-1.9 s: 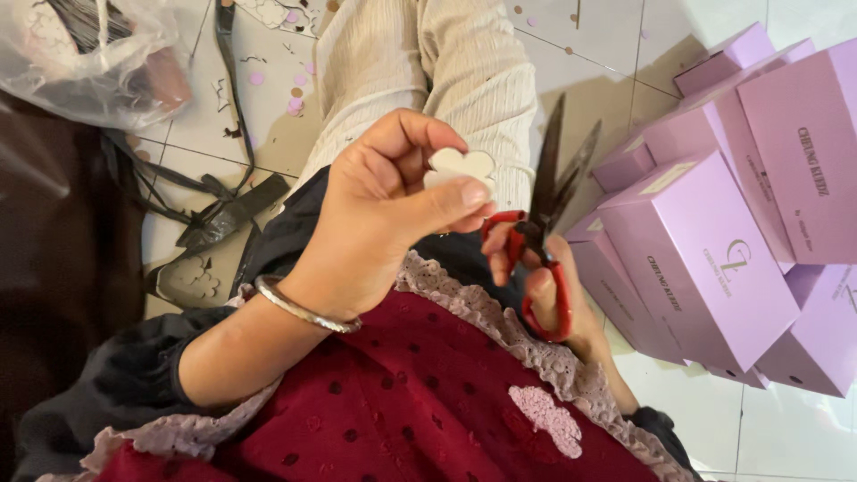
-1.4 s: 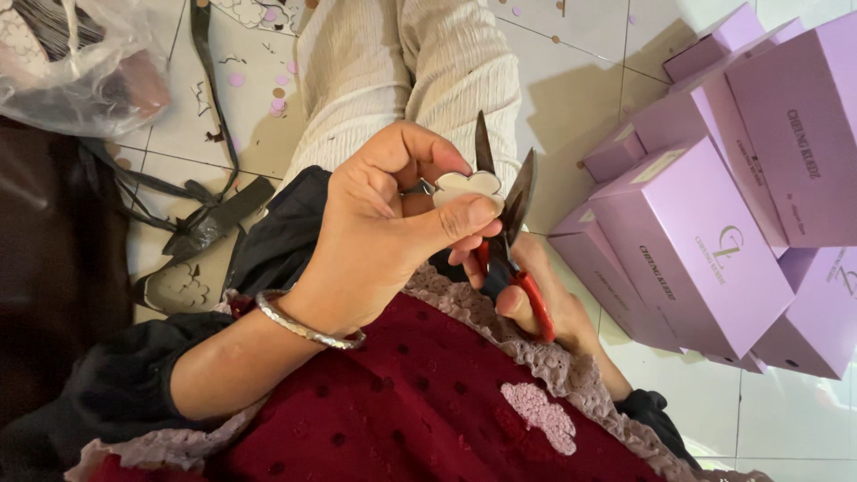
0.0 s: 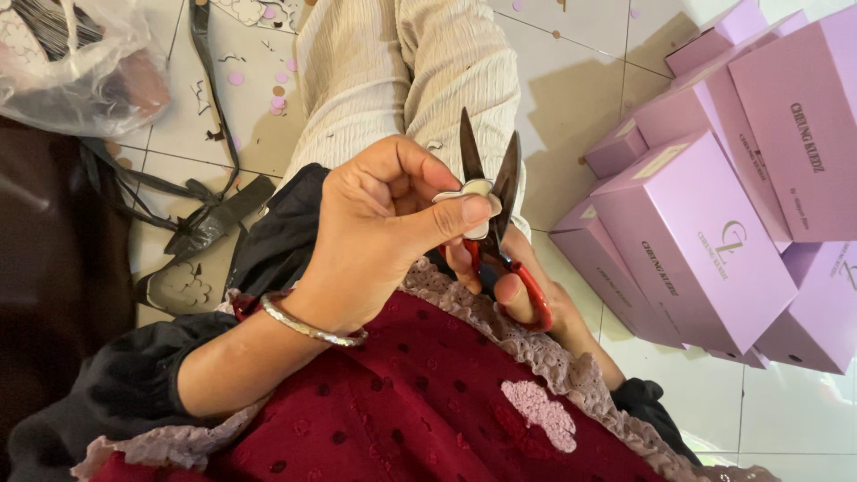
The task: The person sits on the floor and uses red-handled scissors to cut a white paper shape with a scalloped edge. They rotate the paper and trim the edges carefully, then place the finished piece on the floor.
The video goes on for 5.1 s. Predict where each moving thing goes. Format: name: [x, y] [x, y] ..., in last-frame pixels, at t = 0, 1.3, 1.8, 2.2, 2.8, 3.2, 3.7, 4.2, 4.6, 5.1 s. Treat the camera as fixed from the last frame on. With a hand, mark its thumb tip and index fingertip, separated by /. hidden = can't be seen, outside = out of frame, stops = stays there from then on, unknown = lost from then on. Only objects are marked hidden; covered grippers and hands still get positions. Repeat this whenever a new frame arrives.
red-handled scissors: [491, 244] [493, 244] [501, 235] [494, 230] [491, 228] [517, 158] [460, 138] stops
white flower-shaped paper cutout: [469, 208] [461, 209] [450, 211] [446, 199] [446, 202] [448, 178] [422, 161] [416, 155] [419, 152] outside
left hand: [471, 202]/[450, 189] [460, 203]/[456, 186] [454, 203]/[448, 191] [449, 189]/[448, 177] [451, 192]/[444, 185] [429, 161]/[441, 162] [411, 152]/[415, 156] [411, 161]/[405, 150] [398, 142]/[406, 147] outside
right hand: [516, 296]/[447, 233] [527, 291]/[467, 264] [529, 290]/[499, 275] [526, 289]/[477, 256] [509, 286]/[503, 263] [496, 189]/[473, 185] [436, 162]/[442, 183] [427, 162]/[431, 168] [429, 157]/[437, 176] [435, 155]/[431, 161]

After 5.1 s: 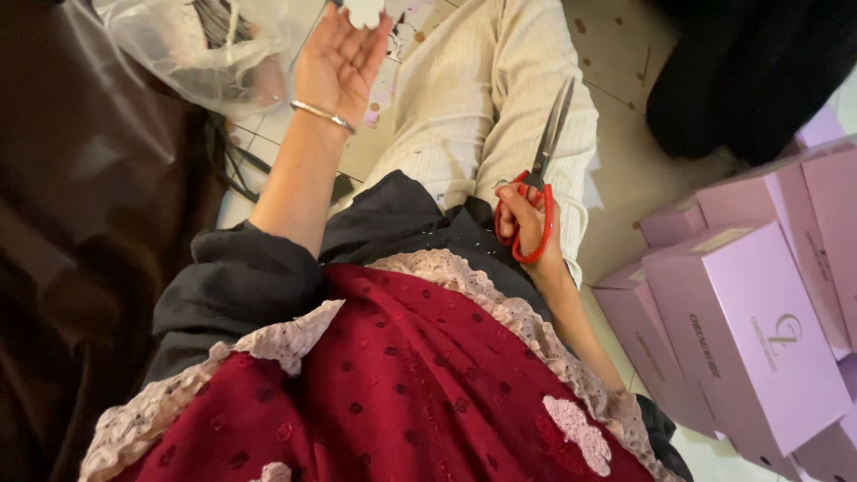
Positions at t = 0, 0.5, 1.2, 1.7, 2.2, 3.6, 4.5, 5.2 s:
red-handled scissors: [534, 178] [532, 180] [535, 170] [525, 184] [530, 187] [690, 249] [590, 270] [566, 287]
white flower-shaped paper cutout: [363, 9] [427, 67] [546, 175] [752, 383] outside [546, 249] [532, 219] [532, 230]
left hand: [331, 12]/[360, 11] outside [512, 166]/[549, 158] [756, 356]/[769, 397] outside [557, 257]/[560, 240] [546, 231]/[550, 222] [544, 245]/[546, 235]
right hand: [507, 189]/[501, 195] [503, 188]/[503, 210] [513, 208]/[516, 184] [505, 204]/[500, 206] [502, 198]/[499, 207] [582, 267]/[603, 256] [579, 335]/[537, 267] [561, 358]/[527, 298]

